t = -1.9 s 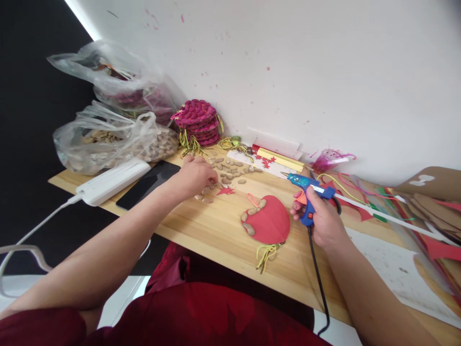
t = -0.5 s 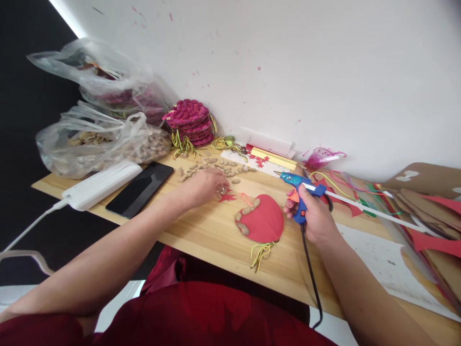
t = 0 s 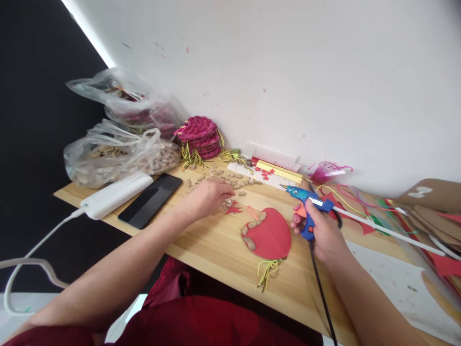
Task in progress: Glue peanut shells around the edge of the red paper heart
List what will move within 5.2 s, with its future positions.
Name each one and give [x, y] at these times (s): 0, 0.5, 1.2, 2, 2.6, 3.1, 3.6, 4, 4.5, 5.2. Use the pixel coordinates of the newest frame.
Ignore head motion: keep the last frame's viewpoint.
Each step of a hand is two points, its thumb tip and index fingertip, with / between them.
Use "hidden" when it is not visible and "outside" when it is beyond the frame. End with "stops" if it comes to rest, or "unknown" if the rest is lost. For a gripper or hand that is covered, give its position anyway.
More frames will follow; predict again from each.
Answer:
left hand: [228, 192]/[232, 196] [203, 169]/[210, 170] [205, 170]/[209, 172] [224, 194]/[226, 198] [215, 178]/[212, 182] [198, 176]/[203, 178] [197, 176]/[201, 177] [201, 176]/[203, 178] [223, 195]/[225, 199] [190, 182]/[202, 183]

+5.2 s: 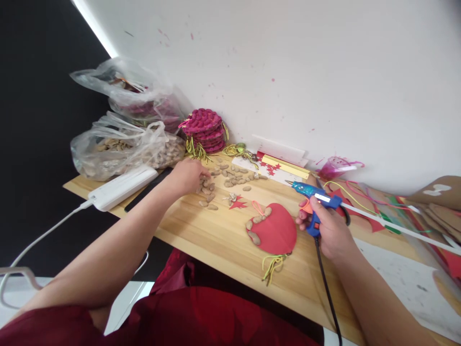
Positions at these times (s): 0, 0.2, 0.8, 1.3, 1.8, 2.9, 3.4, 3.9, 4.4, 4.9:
peanut shell: [212, 207] [212, 207] [212, 207] [212, 207] [212, 207] [212, 207] [212, 206] [208, 204] [204, 201] hidden
left hand: [195, 176]/[206, 178] [198, 181]/[208, 181] [202, 185]/[216, 179] [207, 187]/[221, 187] [219, 203]/[231, 206] [200, 189]/[207, 179] [215, 207]/[213, 188] [208, 183]/[215, 175] [184, 185]/[197, 183] [204, 193]/[206, 192]

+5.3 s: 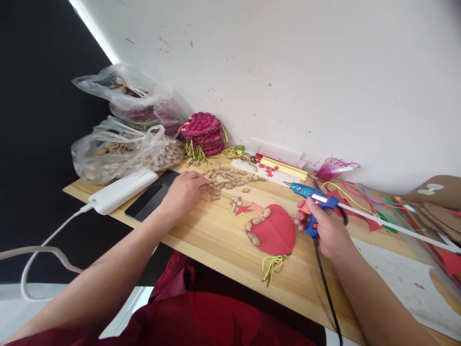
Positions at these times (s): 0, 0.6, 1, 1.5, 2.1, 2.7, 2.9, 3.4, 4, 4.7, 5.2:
left hand: [205, 185]/[209, 185] [214, 181]/[213, 183] [214, 179]/[214, 182] [228, 195]/[229, 197] [220, 177]/[222, 178] [224, 182]/[225, 182] [224, 185]/[225, 184] [225, 178]/[228, 178] [220, 181]/[222, 181] stops

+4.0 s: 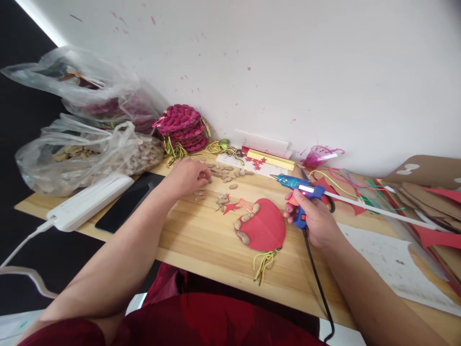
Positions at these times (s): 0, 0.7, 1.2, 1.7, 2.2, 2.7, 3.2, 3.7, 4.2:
left hand: [204, 179]/[207, 179] [207, 176]/[207, 177] [206, 176]/[208, 178] [211, 174]/[212, 178] [209, 174]/[214, 176] [209, 177]/[209, 179] [220, 186]/[221, 187] [215, 184]/[222, 190] [219, 188]/[221, 191]

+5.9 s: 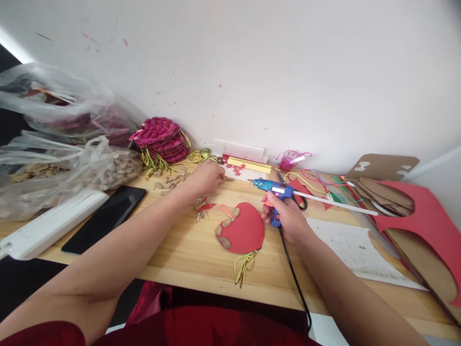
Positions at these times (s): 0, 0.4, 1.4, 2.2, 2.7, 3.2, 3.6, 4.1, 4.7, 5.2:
left hand: [220, 179]/[222, 181] [215, 172]/[220, 173] [216, 171]/[220, 179] [216, 174]/[222, 179] [216, 173]/[227, 174] [212, 174]/[226, 169] [214, 161]/[209, 168] [194, 167]/[197, 168] [192, 176]/[197, 178] [205, 176]/[210, 177]

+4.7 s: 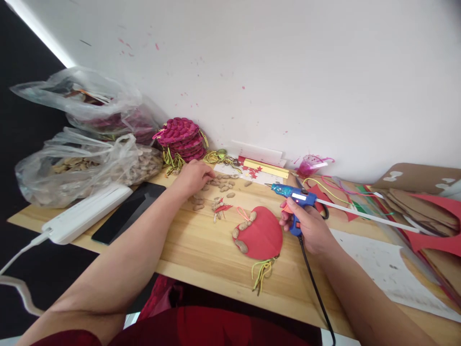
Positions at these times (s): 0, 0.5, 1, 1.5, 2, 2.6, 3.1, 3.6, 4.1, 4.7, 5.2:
left hand: [209, 176]/[213, 178] [223, 177]/[226, 178] [216, 170]/[219, 170] [198, 168]/[202, 167] [223, 189]/[226, 190] [224, 185]/[230, 187] [232, 197]/[240, 193] [212, 195]/[225, 204] [218, 197]/[225, 204] [226, 196]/[232, 200] [225, 192]/[228, 195]

